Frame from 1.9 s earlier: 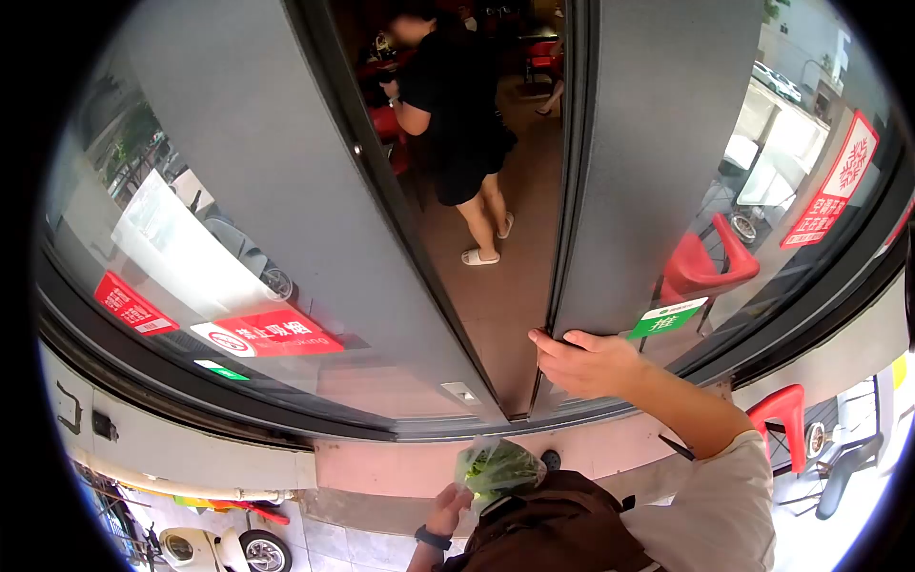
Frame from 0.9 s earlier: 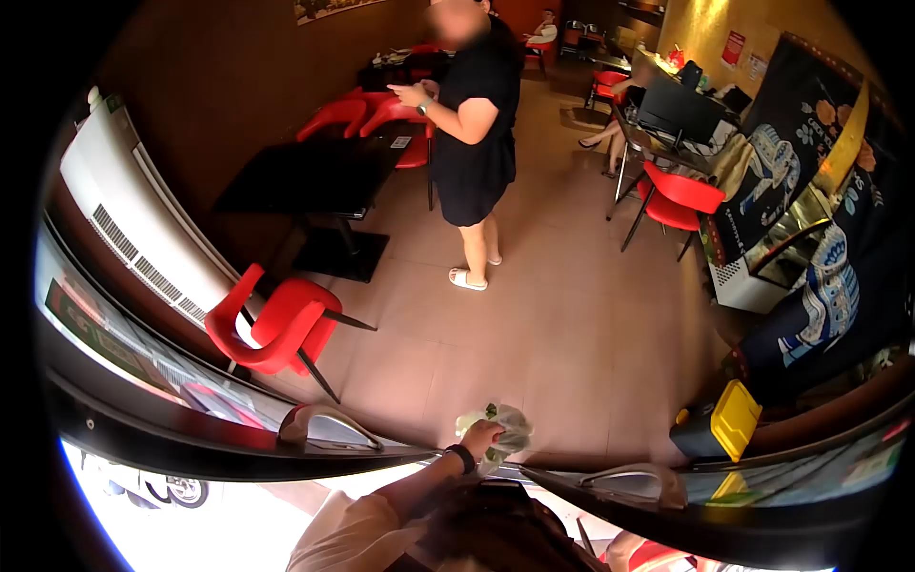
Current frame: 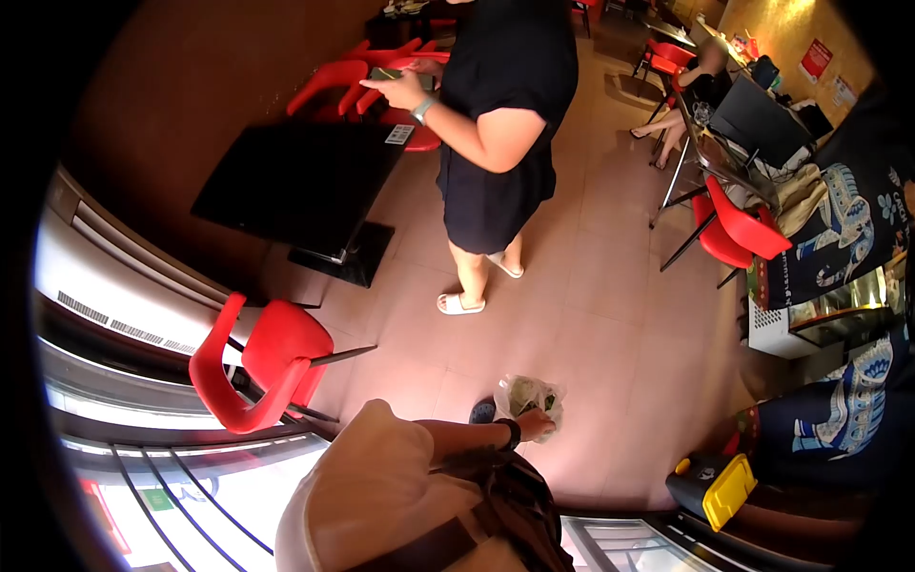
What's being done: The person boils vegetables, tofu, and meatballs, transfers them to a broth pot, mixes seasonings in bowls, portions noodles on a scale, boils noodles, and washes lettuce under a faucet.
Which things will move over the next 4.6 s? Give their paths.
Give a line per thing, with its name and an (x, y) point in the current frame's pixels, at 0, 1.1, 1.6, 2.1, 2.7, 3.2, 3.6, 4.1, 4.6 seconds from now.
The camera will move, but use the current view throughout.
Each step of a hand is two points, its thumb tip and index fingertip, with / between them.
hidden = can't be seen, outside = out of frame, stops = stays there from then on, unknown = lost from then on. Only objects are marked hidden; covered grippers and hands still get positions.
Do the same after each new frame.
clear plastic bag of lettuce: (529, 402) (535, 393) (529, 383) (516, 382) (540, 375) (605, 366) (713, 327) (808, 289) (845, 364)
navy elephant-print curtain: (844, 408) (844, 408) (844, 408) (844, 408) (844, 408) (844, 408) (844, 408) (844, 408) (844, 460)
left hand: (547, 432)/(550, 433) (544, 396)/(536, 402) (536, 393)/(525, 401) (532, 394)/(526, 398) (550, 389)/(544, 392) (611, 363)/(605, 369) (711, 314)/(708, 319) (813, 307)/(811, 304) (847, 366)/(845, 369)
right hand: (629, 469)/(626, 460) (622, 314)/(617, 309) (618, 307)/(614, 301) (612, 300)/(609, 296) (622, 370)/(620, 364) (584, 510)/(582, 509) (726, 451)/(725, 445) (838, 352)/(839, 347) (858, 438)/(860, 439)

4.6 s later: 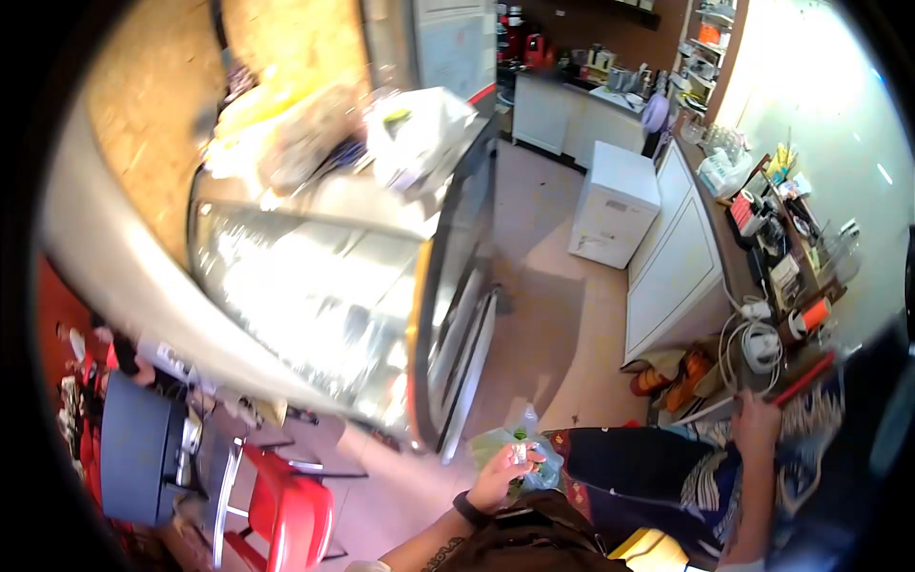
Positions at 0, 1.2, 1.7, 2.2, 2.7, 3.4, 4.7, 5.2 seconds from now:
clear plastic bag of lettuce: (520, 458) (532, 113) (469, 80) (407, 59) (357, 65) (291, 58) (268, 89) (268, 89)
left hand: (530, 460)/(535, 444) (531, 83)/(531, 84) (469, 51)/(468, 52) (405, 31)/(401, 35) (349, 38)/(346, 41) (289, 39)/(287, 40) (270, 63)/(267, 67) (280, 63)/(275, 67)
right hand: (737, 416)/(744, 397) (575, 123)/(575, 126) (473, 59)/(469, 59) (413, 45)/(410, 46) (351, 59)/(348, 61) (292, 52)/(292, 50) (273, 62)/(272, 64) (278, 62)/(278, 62)

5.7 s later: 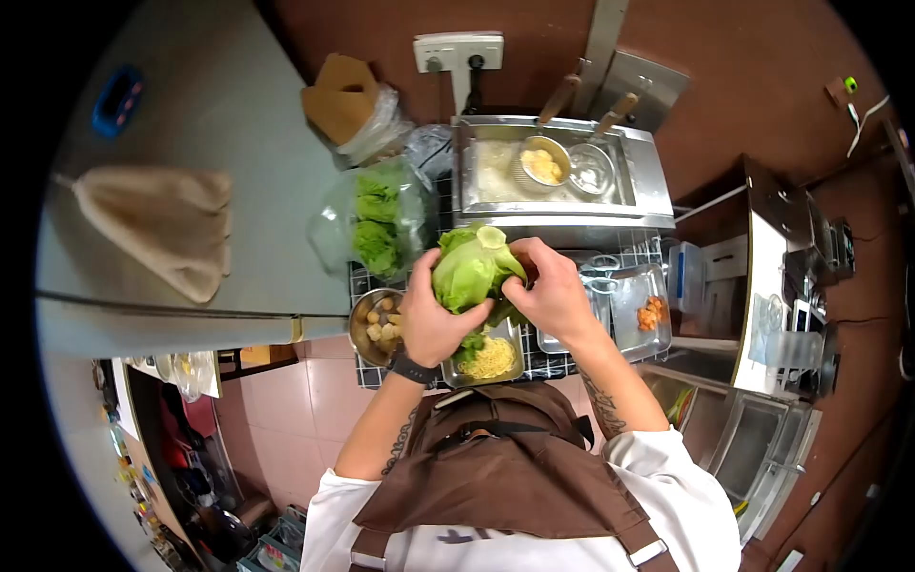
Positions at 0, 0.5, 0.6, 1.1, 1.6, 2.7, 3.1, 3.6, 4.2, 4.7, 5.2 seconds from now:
head of lettuce: (472, 279) (505, 266) (508, 266) (517, 267) (524, 288) (520, 280) (488, 278) (506, 277) (511, 279) (491, 292) (516, 291)
torn lettuce leaves: hidden (624, 167) (605, 173) stops
left hand: (486, 301)/(439, 251) (500, 280)/(471, 247) (495, 279)/(472, 248) (480, 267)/(483, 244) (527, 308)/(501, 250) (523, 301)/(502, 264) (493, 299)/(471, 266) (496, 293)/(480, 258) (515, 303)/(488, 247) (461, 288)/(479, 261) (522, 297)/(490, 258)
right hand: (513, 274)/(515, 251) (625, 171)/(625, 161) (600, 160)/(603, 152) (533, 236)/(515, 237) (574, 252)/(576, 252) (550, 273)/(552, 261) (617, 184)/(619, 176) (520, 256)/(509, 254) (588, 252)/(593, 248) (573, 156)/(568, 155) (527, 277)/(524, 257)

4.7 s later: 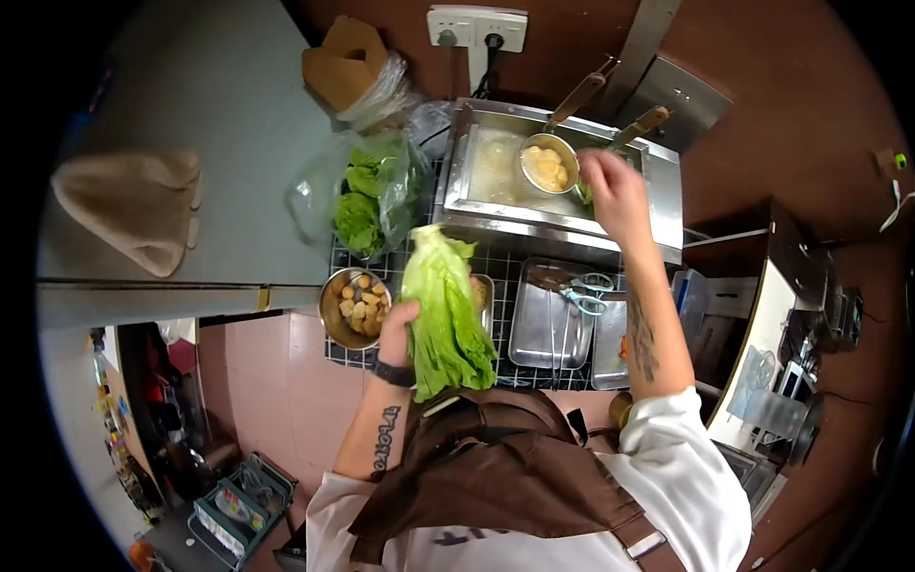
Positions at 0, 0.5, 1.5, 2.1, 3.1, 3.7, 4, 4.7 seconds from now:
head of lettuce: (446, 312) (477, 313) (360, 187) (359, 205) stops
torn lettuce leaves: (588, 194) (588, 194) (588, 194) (588, 194) (630, 186) (623, 179) (607, 183) (588, 188)
metal tongs: (559, 337) (559, 337) (559, 337) (575, 337) (622, 184) (628, 174) (647, 190) (646, 186)
wooden-handled strainer basket: (548, 164) (548, 164) (548, 164) (548, 164) (516, 153) stops
left hand: (414, 301)/(448, 267) (483, 322)/(460, 267) (366, 178)/(336, 165) (375, 310)/(363, 287) (517, 81)/(514, 82) (441, 193)/(432, 154) (425, 354)/(425, 331) (411, 389)/(410, 377)
right hand: (580, 165)/(576, 162) (495, 300)/(499, 274) (598, 332)/(600, 328) (600, 366)/(600, 348) (657, 190)/(653, 190) (665, 179)/(661, 182) (684, 197)/(679, 195) (693, 191)/(685, 187)

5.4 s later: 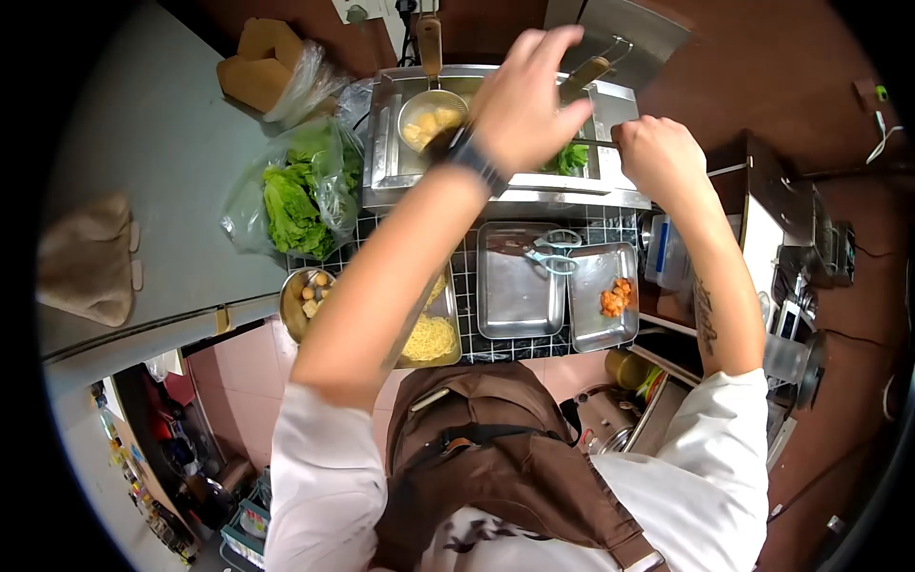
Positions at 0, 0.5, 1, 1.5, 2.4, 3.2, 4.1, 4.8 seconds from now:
torn lettuce leaves: (570, 156) (537, 145) (549, 163) (574, 140) (558, 162) (551, 132) (575, 105) (545, 130)
metal tongs: (595, 143) (596, 141) (597, 139) (598, 137) hidden (606, 136) (646, 134) (591, 169)
wooden-handled strainer basket: (566, 154) (539, 143) stops
left hand: (585, 108)/(573, 55) (584, 61)/(564, 54) (500, 137)/(494, 119) (397, 359)/(396, 348) (405, 379)/(403, 368) (400, 375)/(398, 366) (400, 374)/(399, 364) (379, 390)/(379, 383)
right hand: (631, 144)/(631, 150) (573, 150)/(578, 155) (560, 130)/(561, 131) (650, 149)/(648, 148) (566, 137)/(566, 136) (663, 163)/(664, 157) (690, 168)/(690, 161) (642, 215)/(637, 208)

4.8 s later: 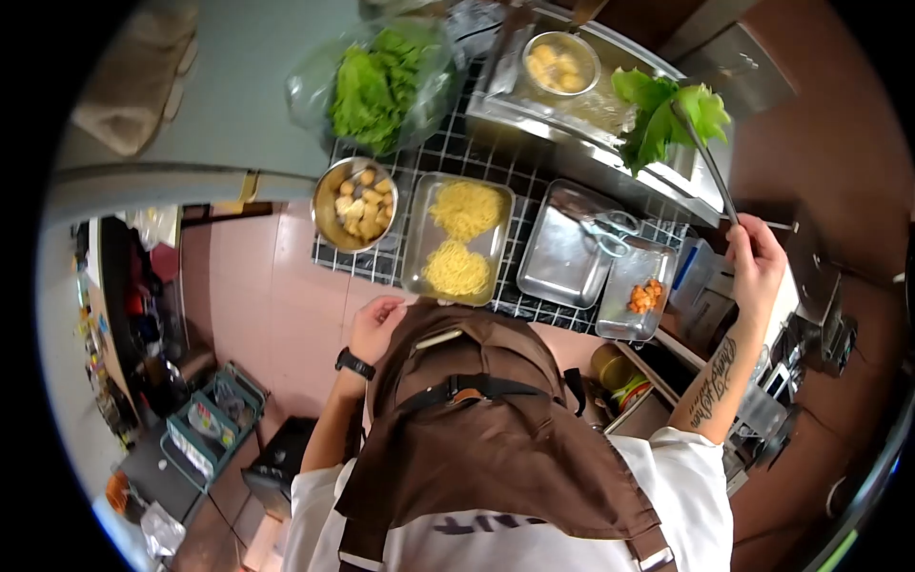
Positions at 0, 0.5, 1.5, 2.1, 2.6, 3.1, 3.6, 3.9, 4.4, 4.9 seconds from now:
torn lettuce leaves: (666, 117) (470, 239) (465, 238) (465, 238) (465, 238) (465, 238) hidden hidden hidden hidden
metal tongs: (709, 169) (481, 229) (584, 78) (592, 65) (592, 71) (611, 65) (650, 115) (579, 67) (576, 125) (599, 67)
steel bowl of tofu and meatballs: (355, 204) (355, 204) (355, 204) (355, 204) (354, 203) (385, 205) (463, 184) (466, 184) (466, 174) (468, 175)
left hand: (401, 309)/(403, 302) (378, 329)/(378, 324) (361, 312)/(362, 308) (364, 303)/(364, 295) (336, 248)/(334, 246) (346, 259)/(349, 255) (412, 234)/(411, 238) (415, 235)/(417, 237) (417, 225)/(419, 228) (419, 227)/(420, 228)
right hand: (732, 226)/(730, 219) (514, 230)/(514, 230) (625, 75)/(628, 78) (641, 59)/(640, 60) (651, 84)/(652, 91) (672, 88)/(671, 92) (665, 126)/(670, 121) (627, 78)/(630, 84) (667, 129)/(674, 134) (643, 68)/(647, 76)

